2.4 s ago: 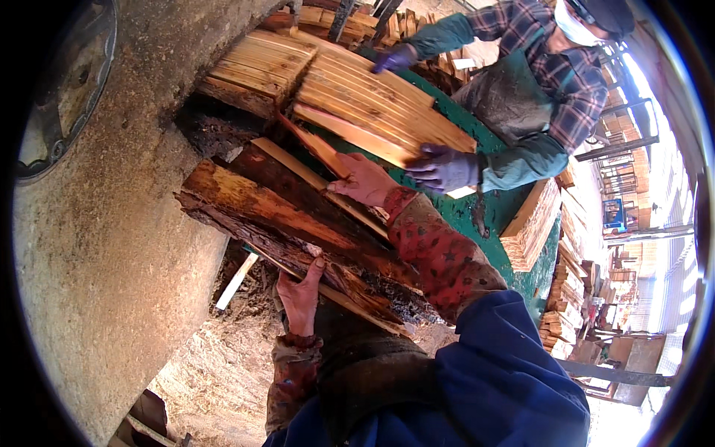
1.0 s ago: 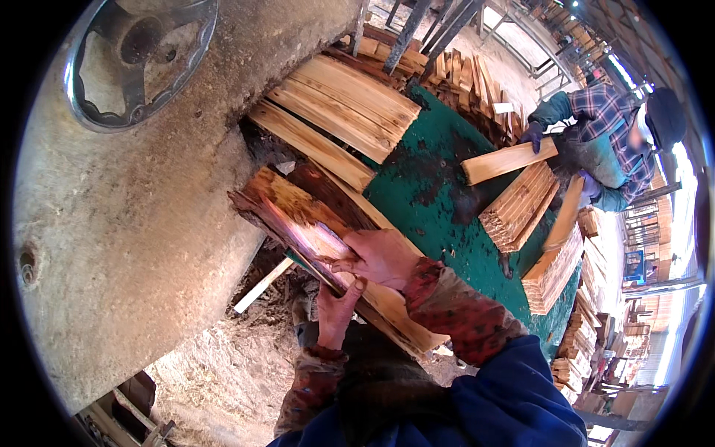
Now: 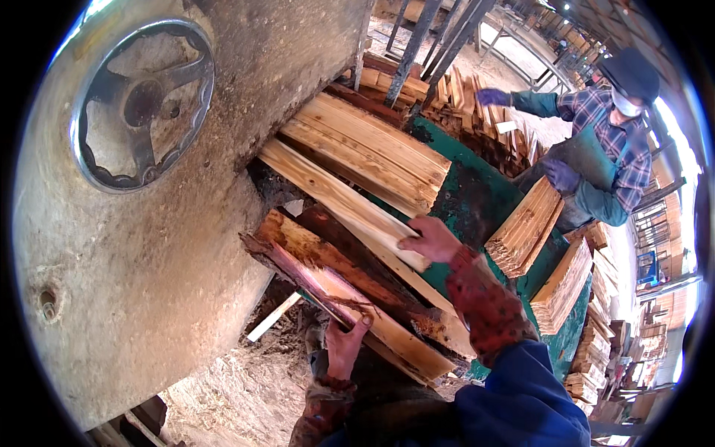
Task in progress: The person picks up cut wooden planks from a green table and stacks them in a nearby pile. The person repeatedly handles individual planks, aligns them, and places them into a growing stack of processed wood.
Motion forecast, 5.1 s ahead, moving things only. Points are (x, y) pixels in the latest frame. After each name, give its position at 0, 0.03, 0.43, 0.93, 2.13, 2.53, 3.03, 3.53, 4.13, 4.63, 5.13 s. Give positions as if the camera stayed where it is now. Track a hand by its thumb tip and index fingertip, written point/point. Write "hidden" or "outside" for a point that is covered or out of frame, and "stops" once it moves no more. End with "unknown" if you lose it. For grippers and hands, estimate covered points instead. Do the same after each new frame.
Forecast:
bundle of bark-edged wood slabs: (352, 291) (352, 292) (352, 295) (355, 300) (354, 328) (363, 344) (418, 389) outside outside outside outside
thin pointed wood strip: (357, 307) (358, 308) (360, 311) (363, 317) (329, 352) (324, 359) hidden hidden outside outside outside
long pale slab with bark: (344, 205) (346, 207) (391, 257) (386, 261) (405, 322) (404, 333) (452, 388) outside outside outside outside
left hand: (370, 315)/(351, 304) (370, 315)/(351, 305) (367, 317)/(347, 305) (357, 314)/(339, 302) (326, 329)/(340, 323) (324, 339)/(345, 338) (384, 393)/(397, 385) outside/(479, 444) outside outside outside
right hand: (395, 245)/(412, 235) (404, 249)/(419, 239) (459, 313)/(462, 301) (419, 280)/(419, 284) (390, 367)/(392, 355) (377, 380)/(383, 355) (409, 432)/(418, 400) outside outside outside outside

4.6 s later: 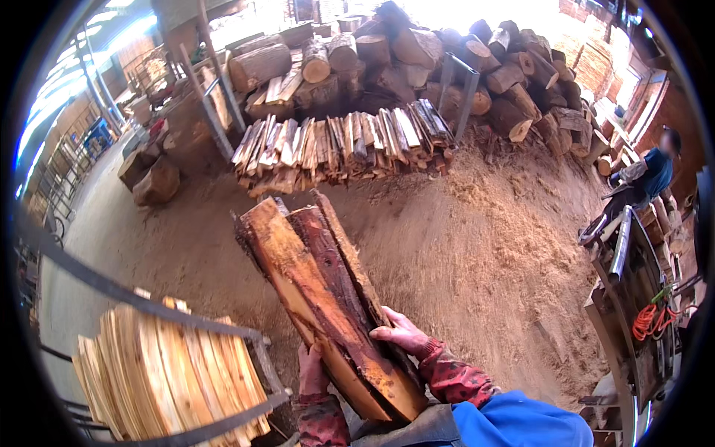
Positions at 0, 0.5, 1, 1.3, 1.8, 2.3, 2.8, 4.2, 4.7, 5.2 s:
bundle of bark-edged wood slabs: (324, 302) (307, 227) (302, 192) (305, 179) (313, 145) (332, 138) stops
thin pointed wood strip: (324, 352) (305, 267) (295, 212) (297, 197) (305, 157) (328, 149) (335, 163) (301, 128) (287, 147) hidden
long pale slab with bark: (352, 268) (328, 188) (316, 161) (317, 153) (328, 125) hidden hidden hidden hidden hidden
left hand: (316, 341)/(319, 330) (290, 238)/(301, 235) (285, 180)/(297, 188) (290, 165)/(298, 176) (302, 129)/(304, 140) (317, 151)/(303, 157) (325, 205)/(318, 216) (342, 212)/(343, 218) (346, 222)/(348, 227) (373, 263)/(381, 264)
right hand: (371, 322)/(367, 300) (342, 218)/(341, 215) (319, 174)/(323, 181) (320, 163)/(323, 172) (327, 134)/(331, 143) (325, 152)/(339, 147) (334, 149)/(345, 151) (307, 128)/(301, 126) (369, 180)/(370, 183) (349, 202)/(350, 202)

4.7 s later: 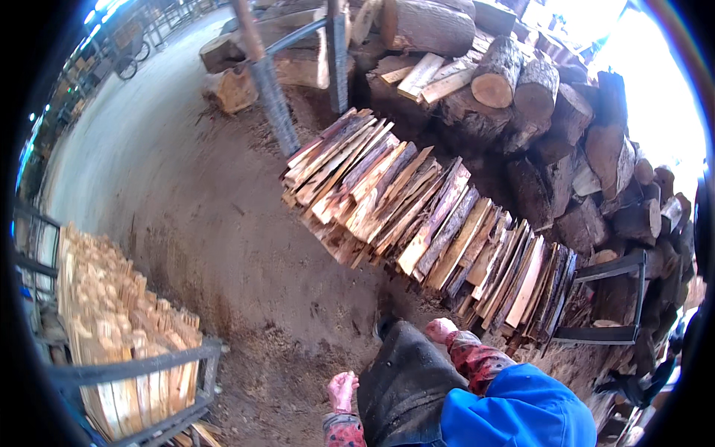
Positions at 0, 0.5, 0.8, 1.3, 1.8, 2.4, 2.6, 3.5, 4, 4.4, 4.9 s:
left hand: (351, 374)/(349, 376) (341, 419)/(349, 420) (329, 428)/(338, 425) outside outside outside outside outside outside outside unknown
right hand: (425, 332)/(425, 331) (379, 345)/(382, 341) (355, 342)/(361, 347) (252, 371)/(255, 368) (259, 407)/(261, 406) outside outside outside outside outside unknown

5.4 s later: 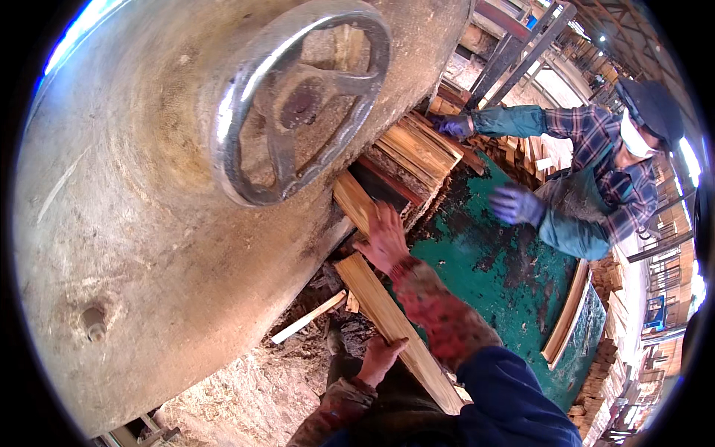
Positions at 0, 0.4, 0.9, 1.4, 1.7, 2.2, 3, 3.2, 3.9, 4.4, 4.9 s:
flat light wooden plank: (397, 330) (391, 327) (397, 324) (405, 325) (399, 329) (405, 335) (417, 347) (414, 348) (418, 348) (419, 350) (405, 350)
tapered slab with dark bark: (357, 205) (358, 198) (399, 247) (408, 304) (416, 303) (408, 319) (424, 332) (421, 331) (424, 332) (424, 332) (411, 329)
reddish bark slab with orange face: hidden hidden hidden (505, 359) (505, 359) (505, 359) (495, 360) (497, 357) (490, 356) (484, 354) (484, 354)
dark bark slab with pale knot: hidden hidden (400, 186) (400, 186) (400, 186) (400, 186) (400, 186) (400, 186) (400, 186) (495, 334) (489, 326)
left hand: (404, 339)/(404, 334) (407, 340)/(407, 339) (403, 329)/(401, 325) (416, 327)/(409, 321) (403, 332)/(402, 327) (400, 330)/(398, 328) (402, 330)/(389, 320) (401, 330)/(388, 321) (403, 330)/(390, 322) (403, 331)/(390, 323) (396, 334)/(385, 325)
right hand: (360, 244)/(372, 204) (367, 213)/(367, 194) (433, 301)/(431, 287) (445, 370)/(453, 357) (455, 363)/(455, 351) (447, 386)/(449, 358) (492, 384)/(506, 359) (487, 375)/(500, 350) (484, 372)/(500, 346) (499, 359)/(513, 333) (501, 358)/(510, 342)

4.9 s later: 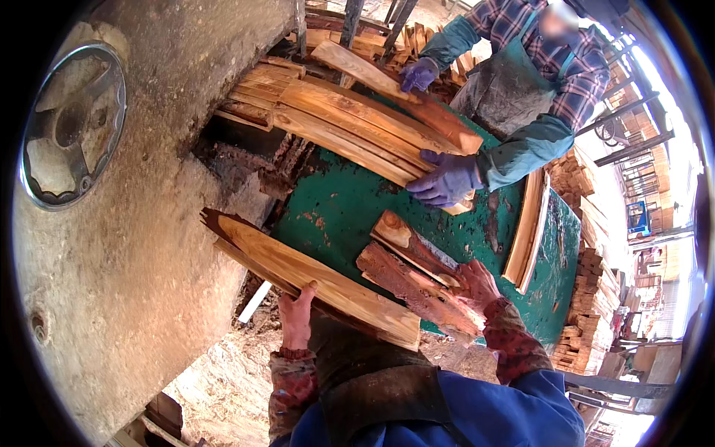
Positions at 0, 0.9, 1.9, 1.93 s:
dark bark slab with pale knot: (427, 256) (455, 251) (425, 273) (425, 273)
right hand: (454, 290)/(462, 270) (464, 300)/(472, 272) (430, 329)/(446, 288) (432, 326)/(447, 287)

